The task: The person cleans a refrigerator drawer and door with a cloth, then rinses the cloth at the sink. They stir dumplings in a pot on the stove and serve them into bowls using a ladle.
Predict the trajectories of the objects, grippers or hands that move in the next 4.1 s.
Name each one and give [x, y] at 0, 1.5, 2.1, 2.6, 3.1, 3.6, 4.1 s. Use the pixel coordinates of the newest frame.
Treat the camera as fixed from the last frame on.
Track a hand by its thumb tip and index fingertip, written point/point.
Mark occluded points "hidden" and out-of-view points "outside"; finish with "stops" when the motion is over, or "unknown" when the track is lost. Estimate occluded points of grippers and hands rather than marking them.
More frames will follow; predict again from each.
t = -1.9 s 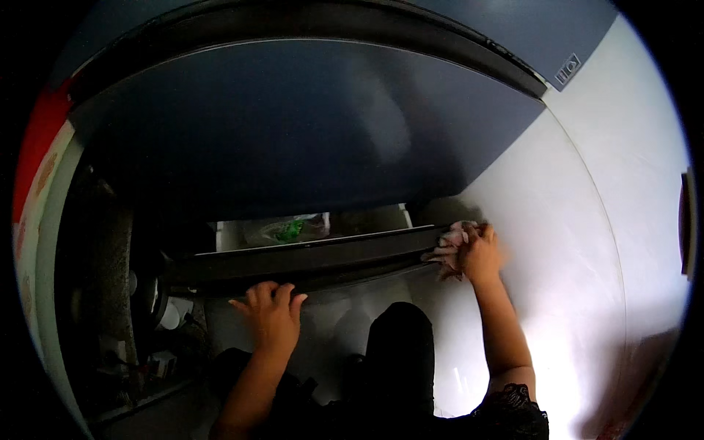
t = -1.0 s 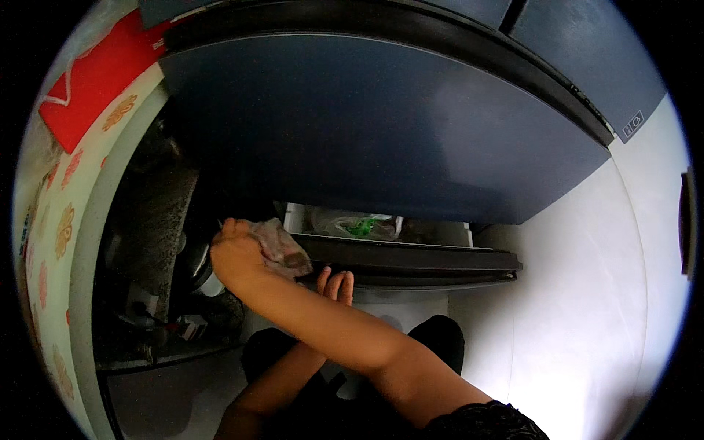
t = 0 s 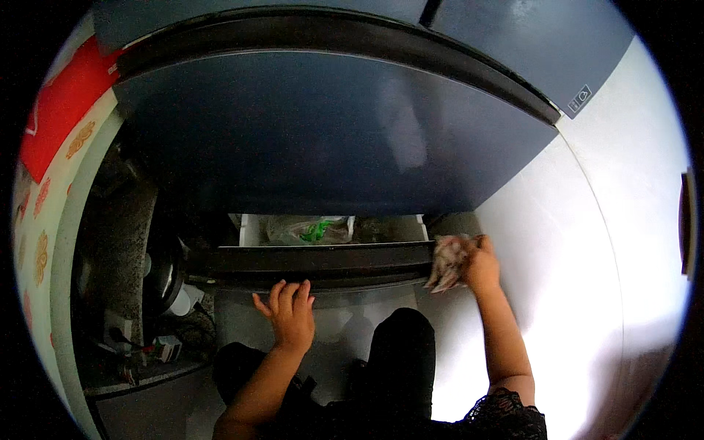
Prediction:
pinkish-grey cleaning cloth: [450, 261] [341, 344] [270, 299] [411, 288] [484, 298] [456, 298] [465, 293]
dark blue refrigerator drawer: [328, 264] [299, 275] [313, 268] [340, 274] [353, 273] stops
left hand: [310, 298]/[307, 283] [179, 308]/[174, 296] [259, 301]/[253, 286] [250, 297]/[242, 294] [279, 308]/[261, 291] [304, 303]/[295, 293] [307, 302]/[298, 292]
right hand: [464, 258]/[463, 241] [340, 347]/[340, 330] [281, 314]/[272, 287] [429, 296]/[425, 271] [502, 301]/[504, 290] [467, 293]/[467, 271] [469, 292]/[474, 266]

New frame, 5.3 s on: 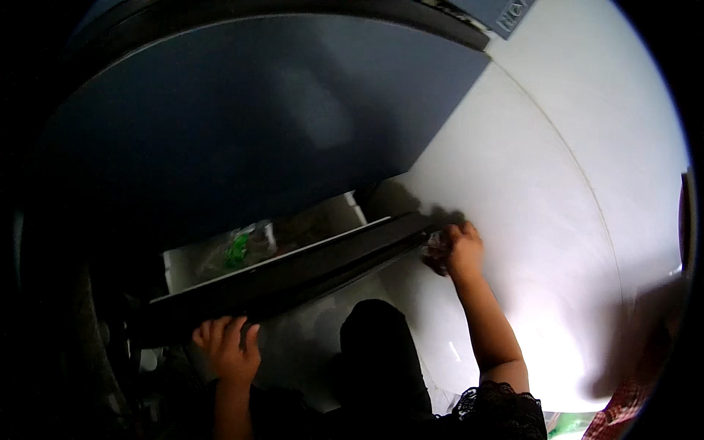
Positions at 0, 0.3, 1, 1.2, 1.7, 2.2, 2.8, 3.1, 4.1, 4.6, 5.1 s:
pinkish-grey cleaning cloth: [437, 247] [389, 260] [276, 308] [389, 262] [335, 249] [368, 231] [361, 222] [350, 232] [414, 181] [471, 46] [392, 193]
dark blue refrigerator drawer: [288, 282] [283, 282] [266, 278] [277, 278] [270, 262] [267, 262] [292, 216] stops
left hand: [255, 325]/[244, 320] [259, 324]/[247, 318] [228, 330]/[201, 327] [231, 328]/[204, 321] [209, 286]/[186, 279] [200, 272]/[178, 267] [187, 278]/[168, 273] [191, 274]/[171, 269] [205, 240]/[186, 233] [218, 221]/[195, 212] [226, 234]/[196, 229]
right hand: [444, 242]/[445, 229] [391, 273]/[385, 260] [282, 301]/[282, 283] [405, 250]/[405, 238] [338, 260]/[340, 253] [389, 218]/[389, 215] [344, 227]/[370, 216] [379, 219]/[386, 211] [423, 176]/[433, 160] [459, 59]/[471, 36] [383, 199]/[362, 197]

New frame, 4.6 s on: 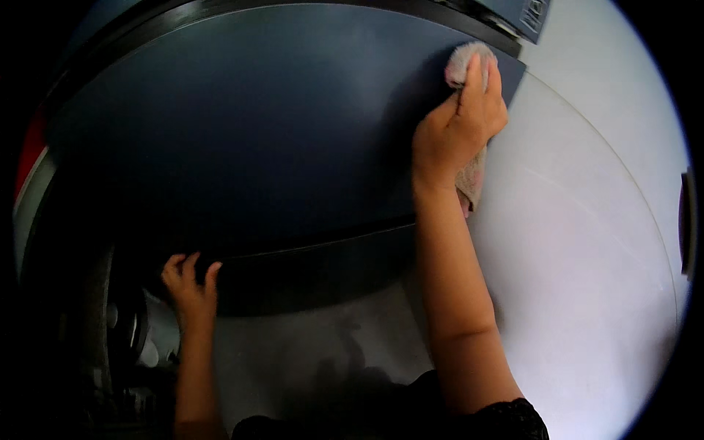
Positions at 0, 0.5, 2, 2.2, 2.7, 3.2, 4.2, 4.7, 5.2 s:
pinkish-grey cleaning cloth: [470, 73] [399, 259] [286, 297] [324, 298] [274, 303] [242, 296] [257, 301] [292, 279] [331, 251]
left hand: [214, 266]/[194, 254] [211, 282]/[184, 271] [210, 311]/[190, 290] [215, 314]/[195, 288] [200, 317]/[178, 287] [197, 325]/[178, 293] [194, 327]/[176, 304] [217, 312]/[195, 282] [227, 314]/[199, 283]
right hand: [459, 94]/[468, 59] [390, 264]/[364, 261] [272, 315]/[247, 310] [310, 317]/[289, 315] [262, 319]/[245, 312] [228, 319]/[208, 305] [275, 314]/[249, 308] [309, 298]/[290, 288] [331, 278]/[325, 263]

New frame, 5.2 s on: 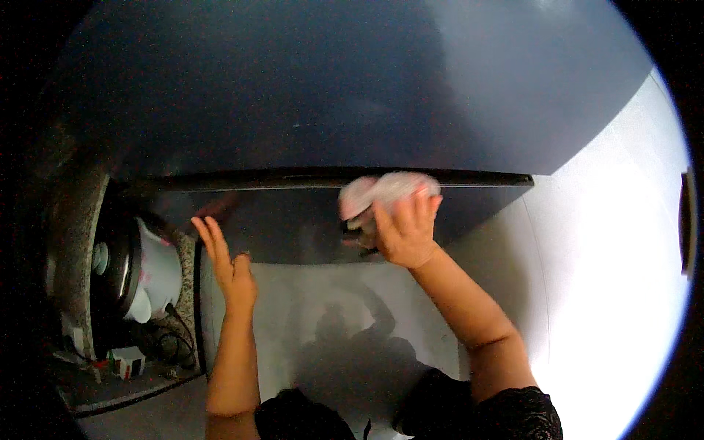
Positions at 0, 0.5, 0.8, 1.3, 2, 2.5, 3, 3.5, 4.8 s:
pinkish-grey cleaning cloth: [380, 195] [407, 243] [453, 211] [421, 245] [298, 265] [396, 258] [316, 268] [251, 262] [441, 210]
right hand: [373, 227]/[371, 207] [431, 237]/[427, 236] [469, 213]/[495, 205] [452, 237]/[451, 231] [333, 250]/[321, 242] [422, 231]/[411, 224] [344, 255]/[333, 247] [277, 258]/[262, 251] [428, 215]/[446, 190]

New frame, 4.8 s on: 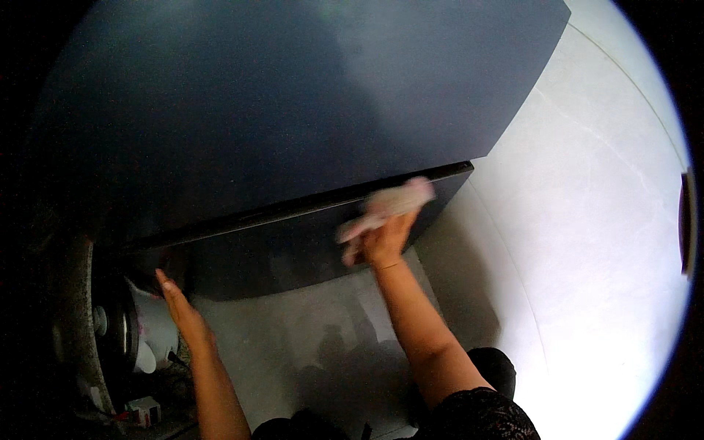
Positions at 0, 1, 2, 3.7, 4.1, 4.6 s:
pinkish-grey cleaning cloth: [387, 207] [272, 305] [221, 314] [99, 217] [335, 179] [417, 217]
left hand: [165, 282]/[157, 269] [167, 286]/[161, 271] [161, 298]/[177, 268] [154, 277]/[159, 264] [206, 248]/[232, 229] [253, 221]/[280, 207]
right hand: [375, 214]/[387, 187] [269, 292]/[271, 280] [248, 314]/[226, 281] [118, 214]/[98, 196] [371, 181]/[369, 159] [429, 213]/[436, 208]

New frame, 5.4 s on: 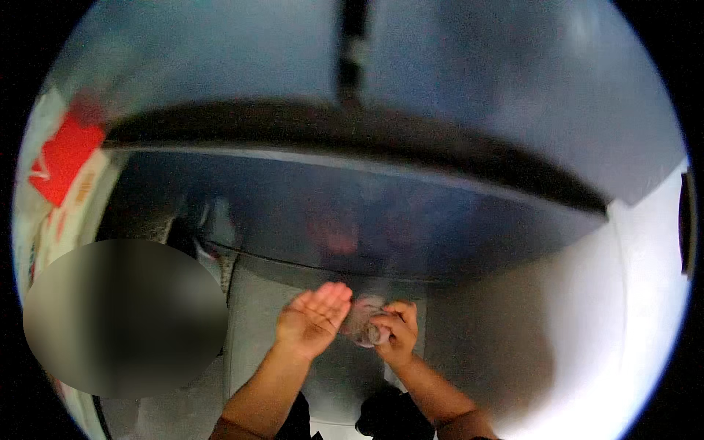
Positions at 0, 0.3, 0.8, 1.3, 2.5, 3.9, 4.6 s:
pinkish-grey cleaning cloth: [365, 321] [378, 356] hidden hidden hidden hidden hidden
left hand: [308, 291]/[329, 284] [297, 323]/[329, 310] unknown
right hand: [374, 326]/[374, 319] [388, 358]/[393, 347] unknown

